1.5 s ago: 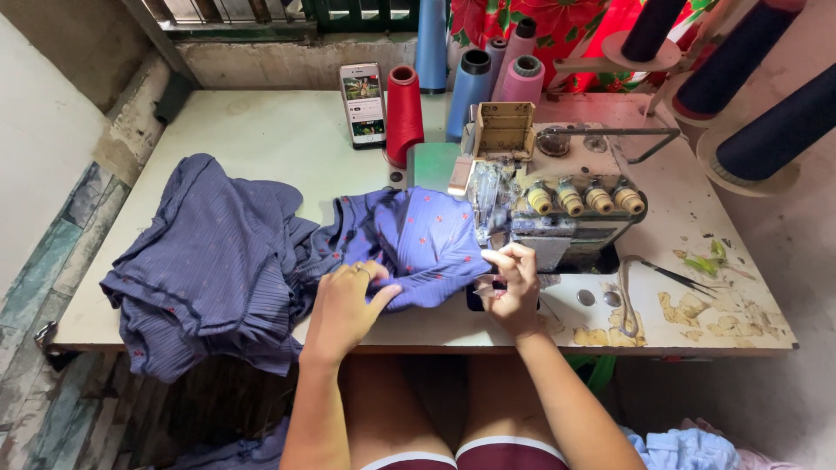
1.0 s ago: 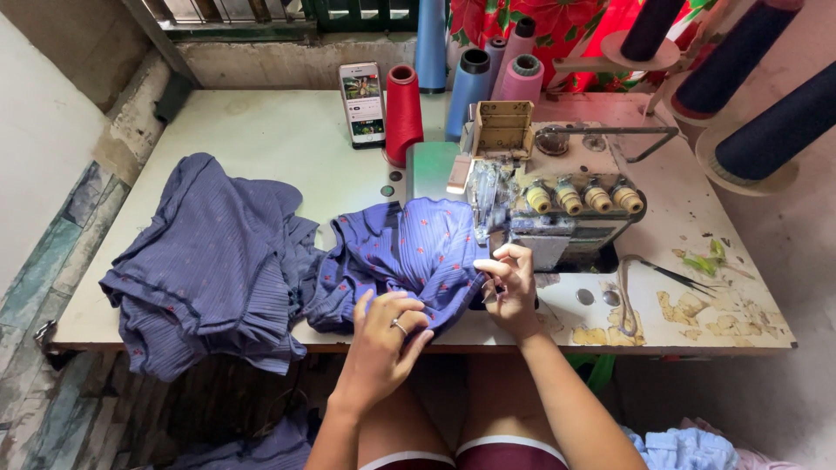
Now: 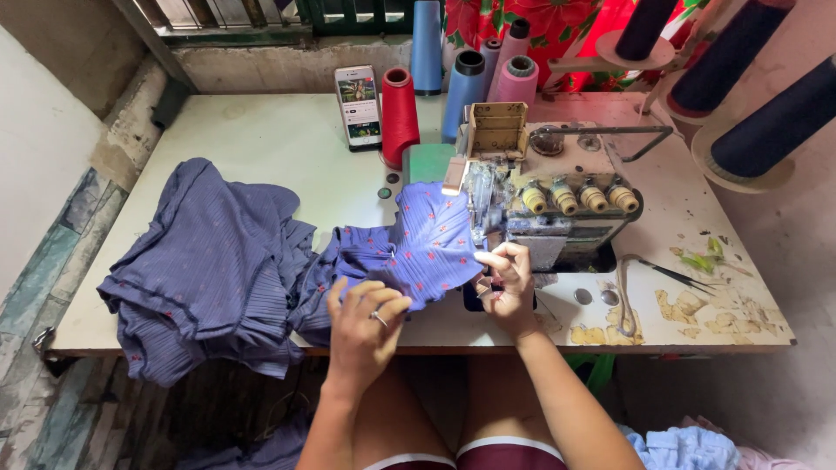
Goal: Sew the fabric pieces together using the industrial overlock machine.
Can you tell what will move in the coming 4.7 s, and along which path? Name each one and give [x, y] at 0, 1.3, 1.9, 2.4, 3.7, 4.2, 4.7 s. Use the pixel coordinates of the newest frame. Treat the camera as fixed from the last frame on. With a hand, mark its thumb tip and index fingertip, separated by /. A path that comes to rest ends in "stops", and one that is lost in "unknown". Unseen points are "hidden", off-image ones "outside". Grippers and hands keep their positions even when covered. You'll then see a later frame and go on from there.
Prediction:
purple ribbed garment with red motifs: [392, 261] [391, 272] [379, 275] [382, 272] [394, 303] [391, 315] [358, 297]
small metal thread snips: [492, 287] [498, 289] [496, 284] hidden [491, 274] [420, 290] [441, 264]
left hand: [405, 312]/[410, 305] [478, 287]/[473, 291] [464, 239]/[455, 217] [448, 220]/[422, 197] [453, 349]/[445, 322] [385, 293]/[368, 291] [329, 244]/[326, 238]
right hand: [473, 274]/[477, 260] [484, 273]/[478, 263] [475, 273]/[482, 263] [496, 264]/[509, 281] [465, 276]/[492, 282] [421, 291]/[424, 264] [406, 274]/[422, 230]

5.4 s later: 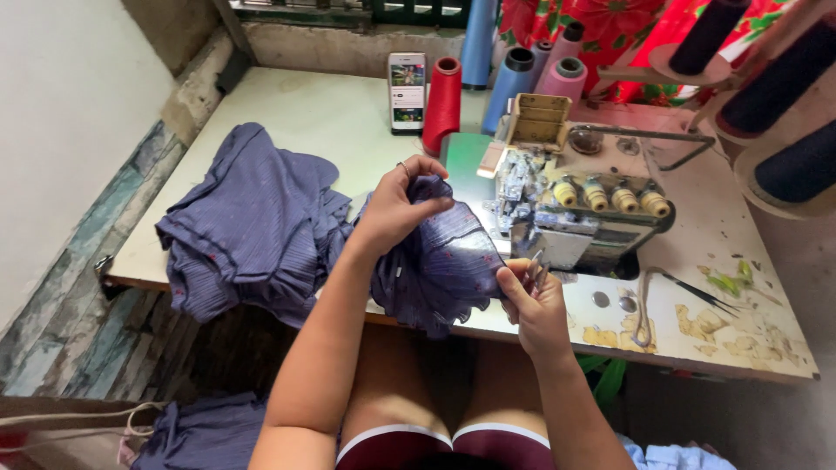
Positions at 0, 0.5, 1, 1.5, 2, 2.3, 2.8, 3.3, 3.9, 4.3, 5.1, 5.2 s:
purple ribbed garment with red motifs: [428, 258] [427, 267] [414, 259] [413, 248] [414, 245] [417, 244] [416, 241] [412, 242] [414, 239] stops
small metal thread snips: [534, 270] [538, 285] [539, 288] [618, 248] [695, 211] [692, 208] [687, 204] [682, 200] [682, 200] [682, 201] [500, 302] [500, 315]
left hand: [456, 206]/[446, 175] [474, 203]/[468, 197] [497, 216]/[485, 213] [518, 246]/[496, 196] [518, 242]/[502, 194] [518, 243]/[502, 194] [516, 244]/[502, 198] [515, 246]/[501, 199] [516, 247]/[501, 198] [515, 249]/[499, 198] [513, 247]/[498, 195] [512, 230]/[498, 192]
right hand: [504, 271]/[499, 271] [508, 286]/[506, 288] [509, 286]/[507, 287] [539, 268]/[534, 267] [670, 215]/[670, 192] [666, 196]/[672, 213] [661, 198]/[666, 206] [672, 191]/[657, 226] [675, 191]/[661, 227] [668, 196]/[672, 189] [485, 286]/[483, 273] [481, 299]/[485, 283]

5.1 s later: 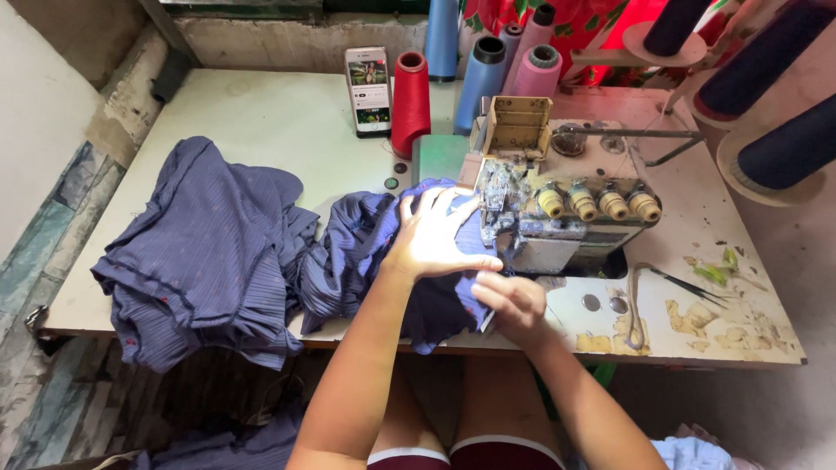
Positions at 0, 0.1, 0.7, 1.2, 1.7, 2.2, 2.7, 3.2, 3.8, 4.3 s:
purple ribbed garment with red motifs: [392, 261] [397, 260] [395, 256] [388, 244] [385, 247] [382, 257] [383, 258] [389, 271] stops
small metal thread snips: [489, 320] [490, 334] [500, 313] [494, 326] [518, 259] [503, 244] [489, 231] [524, 295] [523, 362] [496, 340]
left hand: [499, 261]/[477, 202] [496, 243]/[477, 199] [473, 207]/[463, 190] [472, 230]/[467, 198] [457, 216]/[436, 187] [449, 214]/[435, 213] [453, 247]/[444, 246] [469, 341]/[463, 334] [493, 337]/[495, 293] [490, 351]/[488, 284]
right hand: [472, 304]/[468, 290] [468, 317]/[471, 300] [486, 294]/[485, 275] [483, 290]/[477, 286] [516, 278]/[519, 284] [496, 247]/[507, 234] [494, 252]/[518, 251] [483, 292]/[488, 289] [499, 360]/[505, 346] [480, 342]/[496, 330]

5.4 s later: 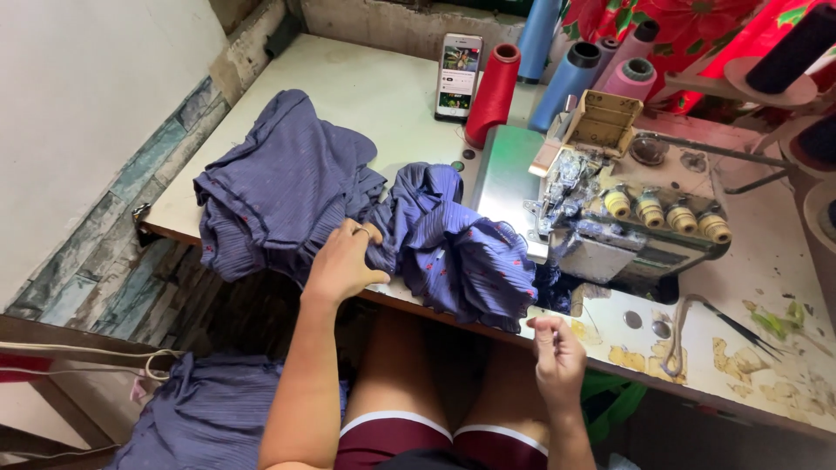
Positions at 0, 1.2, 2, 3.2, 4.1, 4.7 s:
purple ribbed garment with red motifs: [451, 245] [431, 231] [435, 249] [457, 280] [460, 270] [464, 267]
small metal thread snips: hidden [482, 262] [537, 271] hidden [572, 255] [571, 254]
left hand: [388, 280]/[377, 244] [429, 279]/[445, 223] [388, 207]/[411, 185] [464, 216]/[479, 226] [528, 226]/[542, 194] [531, 225]/[537, 209]
right hand: [540, 323]/[528, 330] [454, 258]/[450, 253] [503, 256]/[512, 256] [505, 287]/[515, 286] [533, 245]/[548, 254] [539, 248]/[544, 239]

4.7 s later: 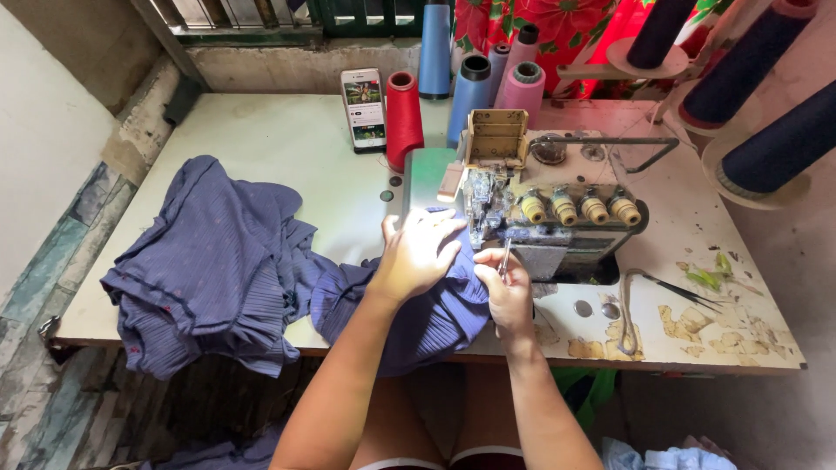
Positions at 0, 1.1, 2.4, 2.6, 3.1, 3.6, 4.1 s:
purple ribbed garment with red motifs: [405, 300] [412, 289] [400, 275] [401, 274] [396, 293] [415, 275] [386, 251]
small metal thread snips: [504, 262] [511, 254] [510, 281] [508, 282] [507, 274] [500, 309] [492, 318]
left hand: [459, 244]/[462, 226] [465, 214]/[466, 200] [440, 263]/[447, 234] [469, 277]/[447, 230] [470, 258]/[454, 262] [415, 276]/[431, 245] [477, 271]/[463, 255]
right hand: [474, 264]/[476, 254] [487, 255]/[496, 247] [480, 270]/[485, 271] [480, 265]/[486, 265] [477, 254]/[488, 237] [481, 283]/[478, 288] [478, 290]/[476, 287]

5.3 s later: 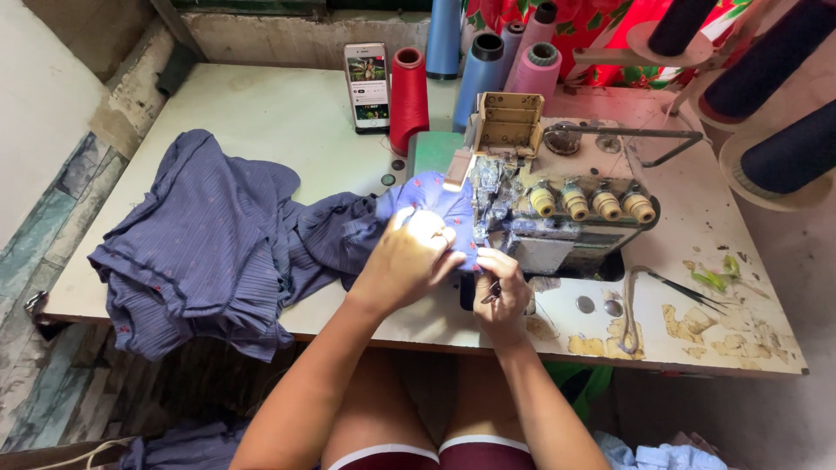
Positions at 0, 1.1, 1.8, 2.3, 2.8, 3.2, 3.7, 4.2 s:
purple ribbed garment with red motifs: [385, 232] [388, 237] [388, 240] [391, 241] [387, 245] [393, 248] stops
left hand: [459, 255]/[448, 242] [471, 260]/[447, 235] [468, 276]/[440, 257] [432, 300]/[424, 288] [408, 303]/[420, 287] [450, 319]/[452, 326] [463, 295]/[459, 297] [460, 291]/[455, 297]

